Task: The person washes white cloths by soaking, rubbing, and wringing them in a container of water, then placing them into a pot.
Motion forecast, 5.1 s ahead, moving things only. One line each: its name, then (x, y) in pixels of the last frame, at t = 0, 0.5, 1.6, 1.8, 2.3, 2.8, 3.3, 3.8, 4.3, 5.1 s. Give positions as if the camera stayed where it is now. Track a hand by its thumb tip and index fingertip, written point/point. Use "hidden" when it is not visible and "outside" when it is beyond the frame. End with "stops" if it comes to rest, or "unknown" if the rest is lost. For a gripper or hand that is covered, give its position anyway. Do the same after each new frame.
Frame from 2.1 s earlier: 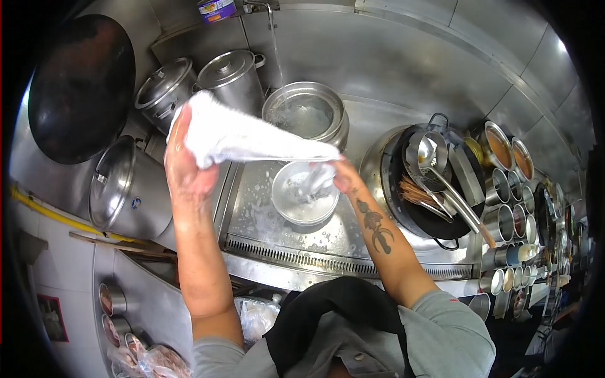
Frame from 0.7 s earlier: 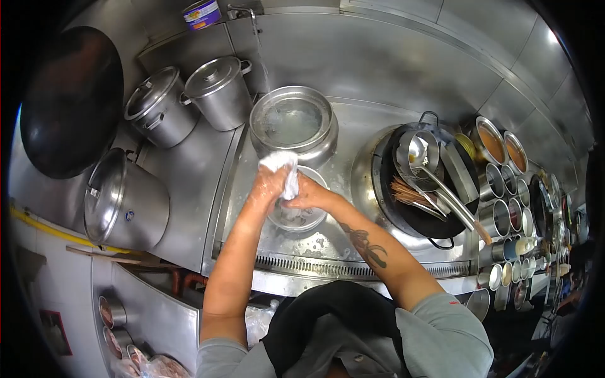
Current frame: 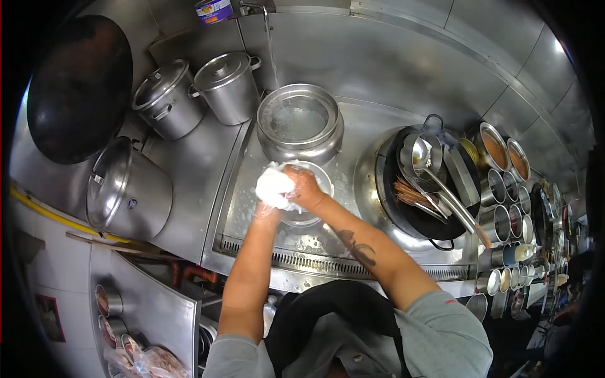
white cloth with red print: (275, 188) (298, 189) (278, 187) (287, 180) (301, 188) (272, 146) (281, 178) (283, 160) (294, 176) (287, 152)
left hand: (269, 172)/(282, 167) (303, 206)/(298, 205) (272, 175)/(284, 170) (272, 162)/(284, 167) (302, 200)/(299, 202) (257, 116)/(268, 120) (279, 165)/(291, 162) (262, 143)/(273, 138) (261, 164)/(275, 159) (210, 135)/(231, 123)
right hand: (285, 189)/(282, 173) (315, 207)/(307, 189) (272, 184)/(275, 174) (305, 191)/(302, 181) (317, 194)/(311, 182) (296, 182)/(295, 170) (274, 175)/(277, 171) (291, 186)/(288, 170) (312, 167)/(308, 154) (359, 133)/(342, 132)

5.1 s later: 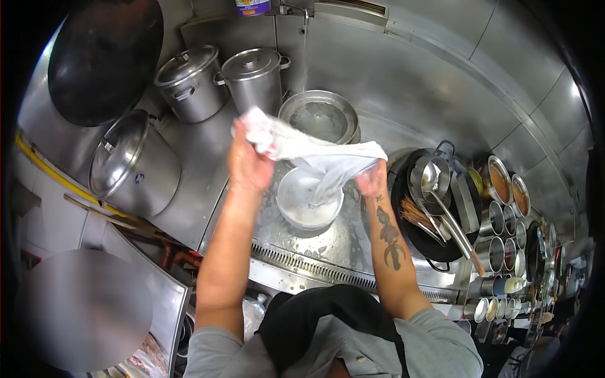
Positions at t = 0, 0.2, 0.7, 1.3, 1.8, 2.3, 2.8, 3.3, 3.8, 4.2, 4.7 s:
white cloth with red print: (312, 153) (314, 168) (310, 166) (319, 165) (305, 180) (309, 160) (303, 178) (304, 197) (301, 164) (308, 191) (303, 153)
left hand: (242, 122)/(264, 115) (294, 168)/(309, 166) (317, 139)/(311, 142) (279, 160)/(301, 159) (302, 154)/(299, 160) (294, 126)/(301, 133) (289, 184)/(281, 173) (284, 203)/(272, 191) (282, 200)/(275, 196) (282, 203)/(274, 196) (309, 158)/(288, 113)
right hand: (379, 147)/(364, 144) (319, 159)/(309, 157) (301, 179)/(302, 162) (344, 143)/(323, 142) (311, 194)/(312, 170) (327, 175)/(325, 170) (308, 151)/(300, 138) (307, 191)/(299, 178) (317, 140)/(301, 122) (304, 204)/(299, 192) (314, 126)/(299, 107)

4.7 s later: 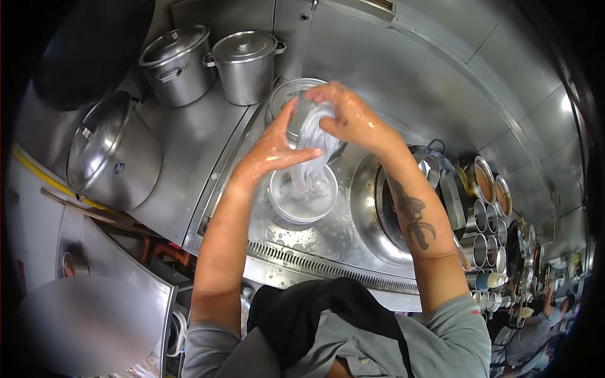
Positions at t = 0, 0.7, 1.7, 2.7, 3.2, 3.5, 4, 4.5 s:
white cloth with red print: (314, 146) (341, 142) (330, 165) (331, 158) (328, 170) (358, 149) (342, 164) (334, 105)
left hand: (319, 152)/(297, 101) (325, 153)/(324, 138) (306, 169)/(309, 169) (322, 158)/(316, 149) (325, 147)/(331, 145) (361, 157)/(361, 156) (343, 160)/(336, 160) (307, 207)/(306, 192)
right hand: (328, 118)/(313, 95) (386, 121)/(387, 101) (332, 145)/(322, 143) (336, 149)/(334, 146) (315, 178)/(313, 168) (308, 199)/(309, 197) (307, 200)/(305, 199) (328, 80)/(335, 64)

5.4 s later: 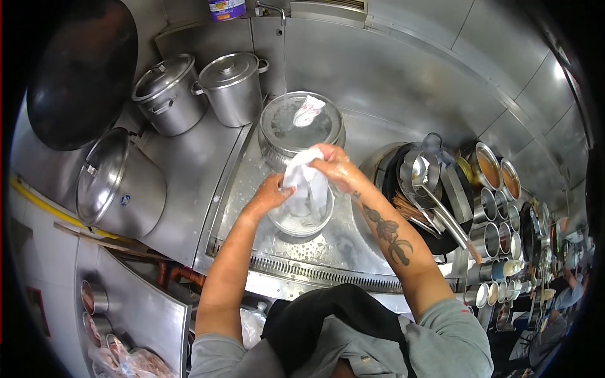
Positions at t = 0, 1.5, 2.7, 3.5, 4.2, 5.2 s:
white cloth: (305, 181) (301, 200) (302, 185) (302, 161) (316, 104) (295, 107)
left hand: (297, 186)/(293, 178) (292, 194)/(290, 193) (290, 168)/(293, 170) (264, 134)/(265, 133) (327, 20)/(332, 25) (295, 36)/(290, 32)
right hand: (309, 164)/(306, 156) (310, 190)/(308, 187) (312, 168)/(309, 169) (342, 154)/(341, 145) (320, 70)/(322, 51) outside

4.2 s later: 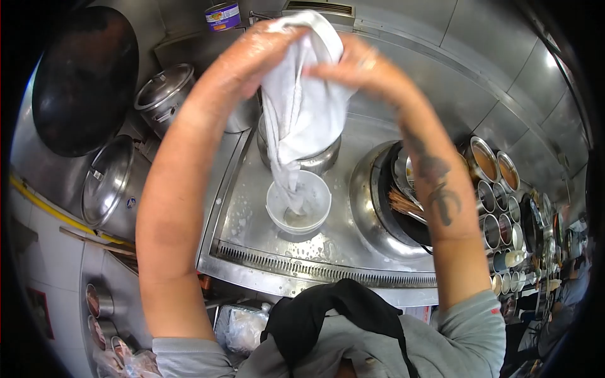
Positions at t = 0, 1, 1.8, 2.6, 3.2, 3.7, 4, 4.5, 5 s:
white cloth: (302, 102) (284, 105) (302, 197) (277, 188) (286, 167) (280, 162) (286, 176) (296, 188) (275, 183)
left hand: (306, 29)/(313, 33) (279, 45)/(275, 42) (307, 204)/(310, 202) (278, 181)/(291, 179) (301, 138)/(293, 142) (289, 129)/(284, 134) (227, 153)/(252, 156) (275, 168)/(278, 174) (280, 178)/(292, 172)
right hand: (304, 72)/(307, 56) (307, 1)/(298, 6) (326, 193)/(319, 177) (281, 187)/(281, 181) (296, 196)/(296, 197) (280, 185)/(280, 176) (338, 145)/(327, 141) (311, 161)/(312, 160) (270, 189)/(271, 184)

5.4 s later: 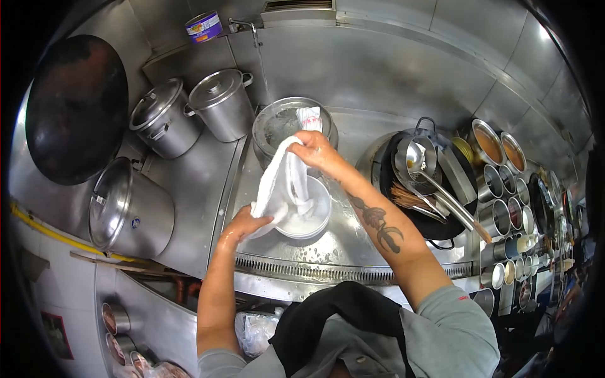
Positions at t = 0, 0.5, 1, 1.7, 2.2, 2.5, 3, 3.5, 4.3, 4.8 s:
white cloth: (282, 180) (281, 200) (273, 192) (283, 194) (274, 178) (279, 182) (290, 186) (261, 200) (293, 189) (273, 165)
left hand: (269, 215)/(262, 205) (264, 184)/(270, 182) (268, 188)/(283, 179) (266, 177)/(276, 175) (270, 149)/(271, 145) (218, 180)/(245, 169) (281, 202)/(276, 192) (248, 191)/(252, 186) (274, 175)/(285, 172) (264, 147)/(269, 143)
right hand: (290, 147)/(289, 150) (293, 219)/(287, 201) (271, 197)/(269, 184) (285, 203)/(281, 189) (282, 191)/(277, 179) (318, 150)/(309, 148) (293, 166)/(293, 164) (303, 184)/(298, 169) (270, 190)/(272, 192) (284, 193)/(285, 171)

